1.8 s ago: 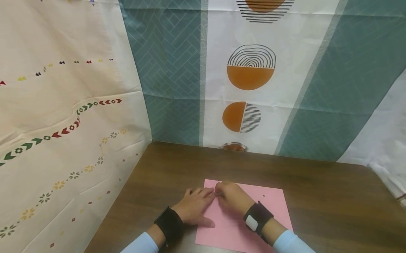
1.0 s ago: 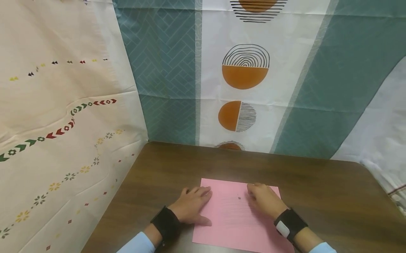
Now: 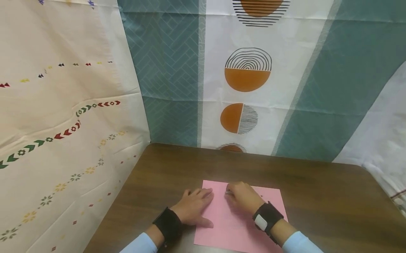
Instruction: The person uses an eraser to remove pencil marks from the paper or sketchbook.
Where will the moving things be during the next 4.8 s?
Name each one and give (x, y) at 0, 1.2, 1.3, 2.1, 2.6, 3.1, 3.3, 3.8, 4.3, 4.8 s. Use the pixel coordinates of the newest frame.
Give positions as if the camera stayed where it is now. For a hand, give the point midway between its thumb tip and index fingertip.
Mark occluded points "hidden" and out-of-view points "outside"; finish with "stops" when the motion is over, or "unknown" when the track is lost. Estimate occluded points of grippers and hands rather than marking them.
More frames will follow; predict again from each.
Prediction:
small gray eraser: (228, 193) hidden hidden (228, 187) (223, 193) (240, 195) (246, 196) (263, 198) (233, 190) (220, 194)
right hand: (228, 195) (257, 202) (258, 202) (224, 191) (224, 195) (236, 197) (248, 200) (261, 201) (227, 192) (216, 196)

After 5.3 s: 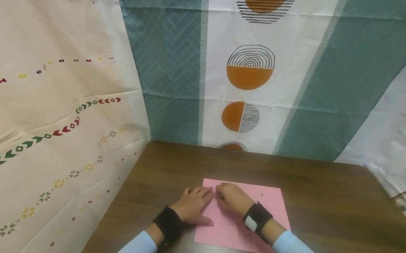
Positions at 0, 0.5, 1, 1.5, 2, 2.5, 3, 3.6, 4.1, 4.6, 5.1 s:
small gray eraser: (219, 195) (236, 196) (251, 197) (263, 198) (253, 190) (232, 188) (221, 192) (222, 195) (242, 195) (260, 197) (258, 193)
right hand: (218, 198) (229, 197) (251, 201) (262, 202) (248, 192) (226, 190) (217, 195) (220, 196) (242, 198) (258, 200) (252, 195)

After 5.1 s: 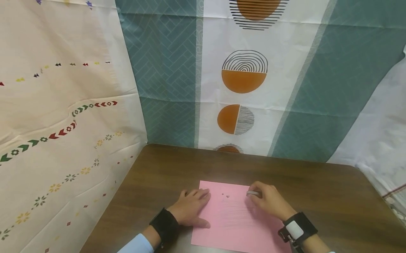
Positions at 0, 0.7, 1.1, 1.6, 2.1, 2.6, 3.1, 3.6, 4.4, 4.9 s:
small gray eraser: (253, 193) (237, 192) (222, 196) (217, 197) (236, 198) (251, 199) (244, 194) (226, 192) (218, 199) (231, 200)
right hand: (248, 195) (232, 193) (217, 197) (217, 200) (235, 200) (251, 203) (239, 197) (221, 194) (217, 201) (232, 202)

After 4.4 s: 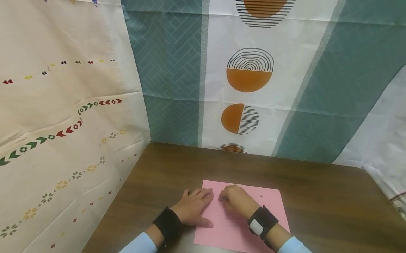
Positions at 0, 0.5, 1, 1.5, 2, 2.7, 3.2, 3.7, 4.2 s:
small gray eraser: (222, 199) (234, 200) (254, 202) (262, 202) (254, 194) (233, 192) (222, 199) (233, 202) (261, 203)
right hand: (221, 200) (235, 202) (255, 205) (260, 206) (248, 197) (227, 194) (219, 201) (232, 204) (260, 206)

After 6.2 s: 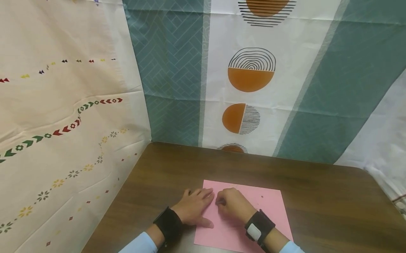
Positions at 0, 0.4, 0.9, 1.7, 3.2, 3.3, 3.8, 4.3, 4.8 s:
small gray eraser: (220, 202) (219, 203) (247, 201) (258, 201) (229, 197) (236, 198) (265, 199) (256, 193) (232, 195)
right hand: (216, 204) (219, 205) (245, 203) (254, 202) (229, 200) (235, 200) (263, 200) (250, 196) (227, 198)

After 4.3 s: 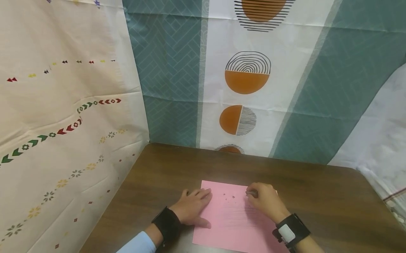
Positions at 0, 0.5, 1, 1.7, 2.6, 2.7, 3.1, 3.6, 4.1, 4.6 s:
small gray eraser: (252, 193) (228, 194) (217, 202) (229, 201) (260, 204) (261, 203) (260, 199) (235, 193) (224, 199) (222, 203)
right hand: (246, 195) (223, 197) (213, 205) (227, 202) (259, 206) (260, 206) (255, 201) (231, 196) (219, 203) (217, 206)

